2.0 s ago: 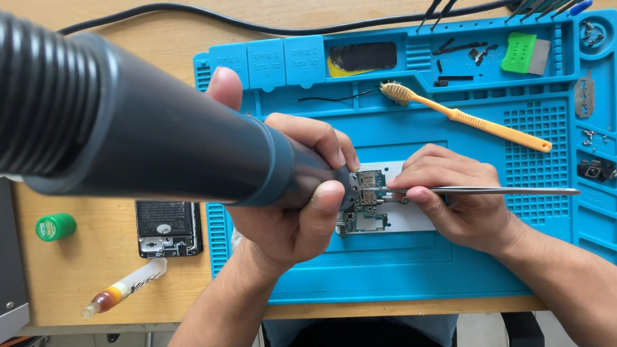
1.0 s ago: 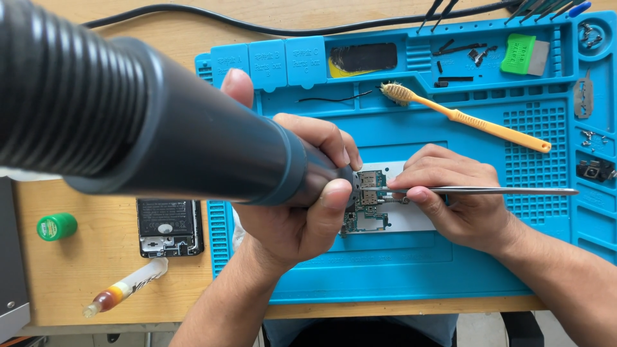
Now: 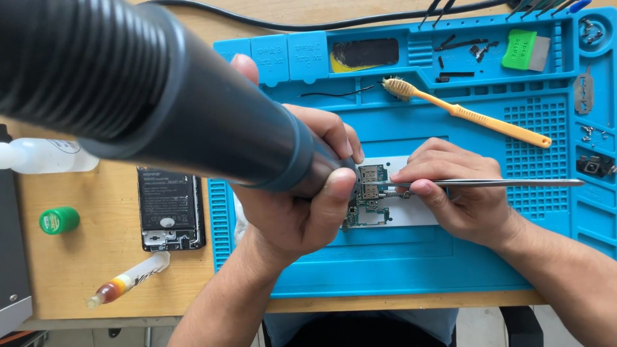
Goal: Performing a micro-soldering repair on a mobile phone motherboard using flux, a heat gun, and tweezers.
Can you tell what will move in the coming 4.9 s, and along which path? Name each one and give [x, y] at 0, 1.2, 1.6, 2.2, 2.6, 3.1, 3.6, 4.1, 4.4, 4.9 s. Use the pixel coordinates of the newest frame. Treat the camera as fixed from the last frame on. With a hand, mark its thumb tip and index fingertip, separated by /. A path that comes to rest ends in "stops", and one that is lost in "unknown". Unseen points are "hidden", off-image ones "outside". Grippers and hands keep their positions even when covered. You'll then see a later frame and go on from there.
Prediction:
dark gray heat gun: [227, 125] [223, 126] [221, 126] [252, 120] [223, 118] [248, 120] [239, 123] [214, 109] [208, 110] [214, 109]
left hand: [349, 169]/[235, 68] [348, 169]/[234, 69] [346, 168]/[233, 69] [359, 171]/[260, 67] [345, 164]/[236, 65] [358, 176]/[254, 73] [355, 169]/[254, 68] [344, 164]/[233, 64] stops

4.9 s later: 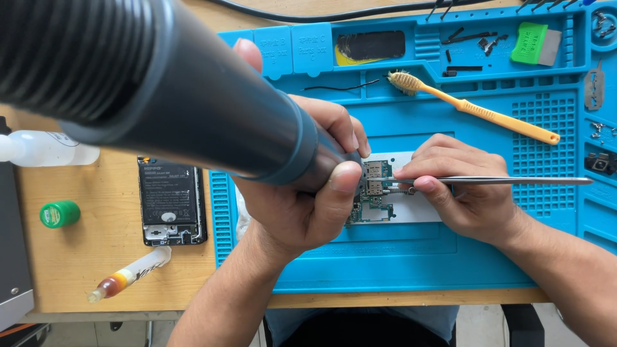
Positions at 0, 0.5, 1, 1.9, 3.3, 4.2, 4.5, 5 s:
dark gray heat gun: [217, 101] [221, 102] [221, 103] [220, 104] [199, 105] stops
metal tweezers: [482, 180] [481, 181] [481, 183] [484, 184] [473, 189] stops

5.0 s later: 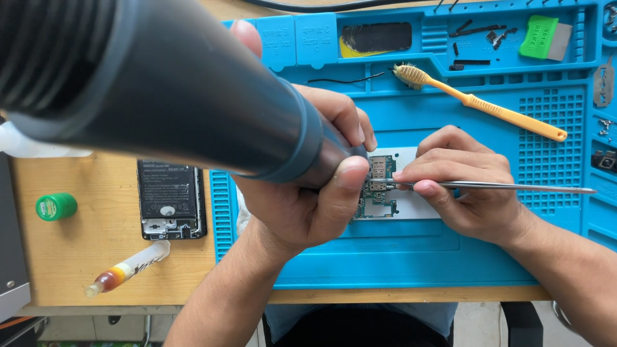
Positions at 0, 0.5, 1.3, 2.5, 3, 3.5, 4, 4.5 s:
dark gray heat gun: [199, 96] [211, 98] [256, 105] [256, 103] [253, 106] [228, 98] [272, 94] [282, 88]
metal tweezers: [484, 186] [504, 175] [515, 176] [545, 197] [545, 197] [545, 197] [499, 162] outside
left hand: [361, 157]/[247, 44] [365, 158]/[259, 47] [376, 168]/[334, 136] [373, 161]/[301, 100] [368, 157]/[278, 99] [355, 156]/[226, 52] [380, 171]/[312, 121] [379, 168]/[310, 113]
right hand: [417, 190]/[400, 180] [442, 178]/[419, 163] [458, 176]/[422, 166] [452, 340]/[425, 319] unknown

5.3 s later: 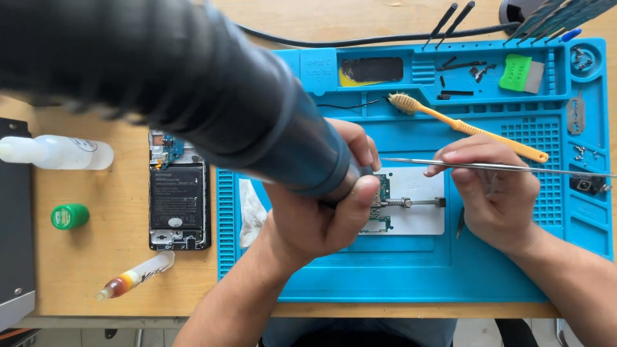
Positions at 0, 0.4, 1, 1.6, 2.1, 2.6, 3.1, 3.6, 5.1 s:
dark gray heat gun: [284, 140] [278, 128] [289, 121] [283, 122] [284, 122] [283, 122] [282, 125] [264, 127] [269, 131]
metal tweezers: [499, 168] [491, 183] [484, 188] [472, 189] [471, 187] [471, 187] [472, 190] [456, 209] [464, 202]
left hand: [373, 179]/[335, 137] [368, 172]/[335, 168] [373, 175]/[316, 141] [371, 174]/[310, 139] [371, 174]/[309, 143] [371, 175]/[307, 138] [372, 176]/[312, 144] [367, 174]/[336, 159] [367, 176]/[337, 174]
right hand: [455, 172]/[447, 160] [439, 187]/[430, 179] [427, 192]/[420, 184] [422, 191]/[416, 183] [421, 191]/[414, 184] [419, 191]/[412, 184] [420, 192]/[414, 185] [404, 207]/[401, 196] [412, 204]/[409, 195]

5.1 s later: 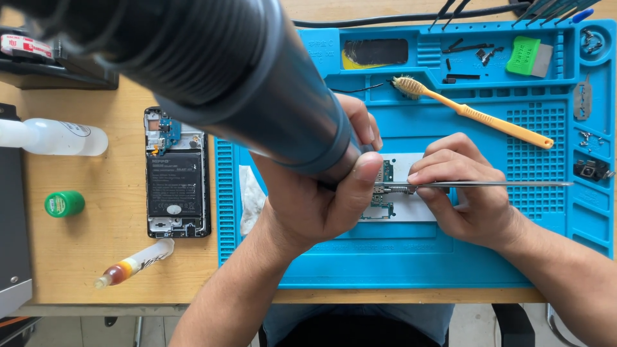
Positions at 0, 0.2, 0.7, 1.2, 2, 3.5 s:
dark gray heat gun: [275, 108] [275, 108] [277, 110] [276, 111] [276, 113] [289, 102]
metal tweezers: [474, 184] [476, 184] [474, 185] [475, 185] [476, 185] [489, 173]
left hand: [378, 155]/[345, 154] [376, 155]/[344, 162] [379, 157]/[344, 170] [379, 158]/[343, 169] [378, 158]/[341, 164] [385, 156]/[347, 138]
right hand: [416, 189]/[414, 180] [417, 189]/[414, 180] [416, 189]/[414, 180] [416, 189]/[413, 179] [416, 189]/[413, 179] [431, 177]/[425, 169]

